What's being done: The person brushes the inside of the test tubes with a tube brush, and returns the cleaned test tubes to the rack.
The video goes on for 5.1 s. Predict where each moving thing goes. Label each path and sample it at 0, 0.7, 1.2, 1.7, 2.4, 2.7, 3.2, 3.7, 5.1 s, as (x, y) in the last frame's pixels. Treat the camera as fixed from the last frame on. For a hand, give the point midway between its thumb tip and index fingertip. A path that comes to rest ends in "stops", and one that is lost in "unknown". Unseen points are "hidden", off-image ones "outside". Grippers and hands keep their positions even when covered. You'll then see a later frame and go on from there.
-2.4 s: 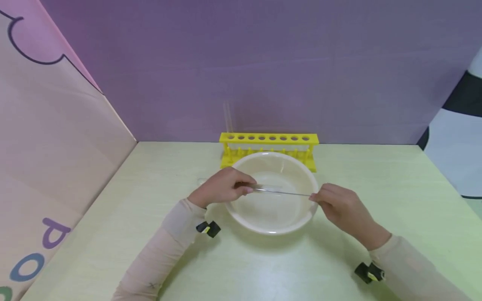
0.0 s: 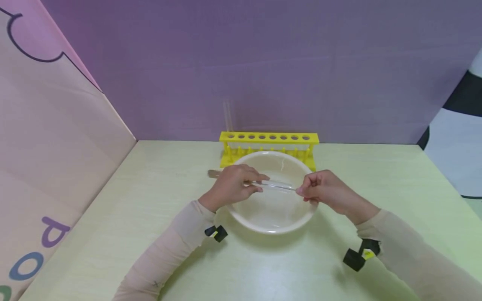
clear glass test tube: (251, 181) (249, 182) (250, 180) (251, 180) (251, 180) (250, 180) (248, 180) (244, 180) (239, 181)
wire tube brush with tan bristles: (264, 184) (263, 185) (264, 183) (267, 183) (270, 183) (271, 182) stops
left hand: (267, 186) (267, 186) (268, 184) (268, 183) (267, 184) (266, 184) (262, 183) (260, 182) (256, 184)
right hand: (301, 193) (301, 193) (308, 191) (309, 184) (313, 182) (316, 183) (320, 182) (323, 182) (315, 185)

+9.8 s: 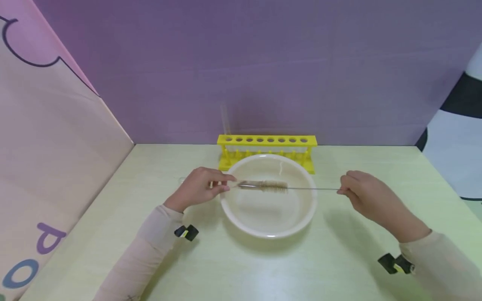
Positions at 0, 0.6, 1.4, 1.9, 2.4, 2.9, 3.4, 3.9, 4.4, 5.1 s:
wire tube brush with tan bristles: (294, 188) (297, 186) (301, 185) (304, 185) (307, 187) (312, 184) (315, 181) (313, 184) (311, 188) (305, 190)
right hand: (340, 192) (348, 188) (355, 187) (357, 187) (361, 188) (370, 184) (372, 185) (369, 188) (367, 189) (356, 194)

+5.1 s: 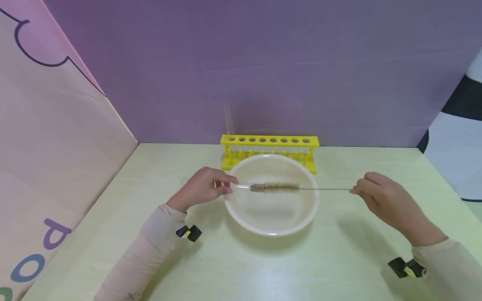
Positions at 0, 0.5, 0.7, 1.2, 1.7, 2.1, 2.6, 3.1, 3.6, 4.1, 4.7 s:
clear glass test tube: (222, 184) (225, 181) (225, 180) (226, 178) (229, 178) (230, 178) (229, 178) (229, 178) (230, 179) (232, 181) (235, 184)
wire tube brush with tan bristles: (307, 189) (301, 187) (299, 188) (295, 189) (290, 190) (286, 190) (282, 186) (279, 182) (276, 183) (274, 184) (268, 188)
left hand: (236, 187) (238, 183) (238, 182) (239, 180) (241, 181) (243, 182) (244, 181) (245, 181) (248, 181) (250, 183) (252, 188)
right hand: (357, 194) (352, 197) (350, 197) (347, 196) (338, 197) (333, 196) (327, 193) (323, 192) (320, 189) (314, 188) (310, 190)

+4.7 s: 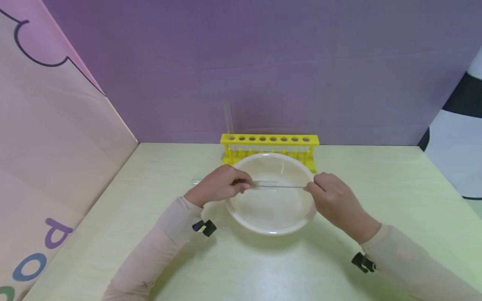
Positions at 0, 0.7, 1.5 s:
left hand: (252, 187) (257, 187) (262, 186)
right hand: (309, 189) (304, 190) (299, 192)

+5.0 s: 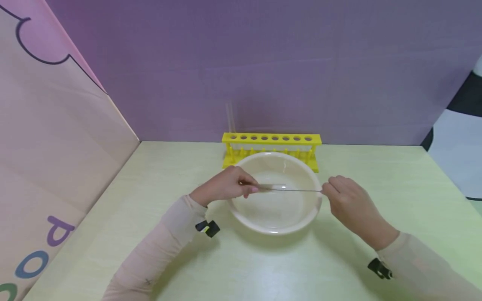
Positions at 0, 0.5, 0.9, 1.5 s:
clear glass test tube: (242, 186) (239, 186) (236, 185) (231, 182)
left hand: (259, 191) (256, 191) (253, 188) (247, 185)
right hand: (329, 193) (331, 196) (333, 196) (339, 196)

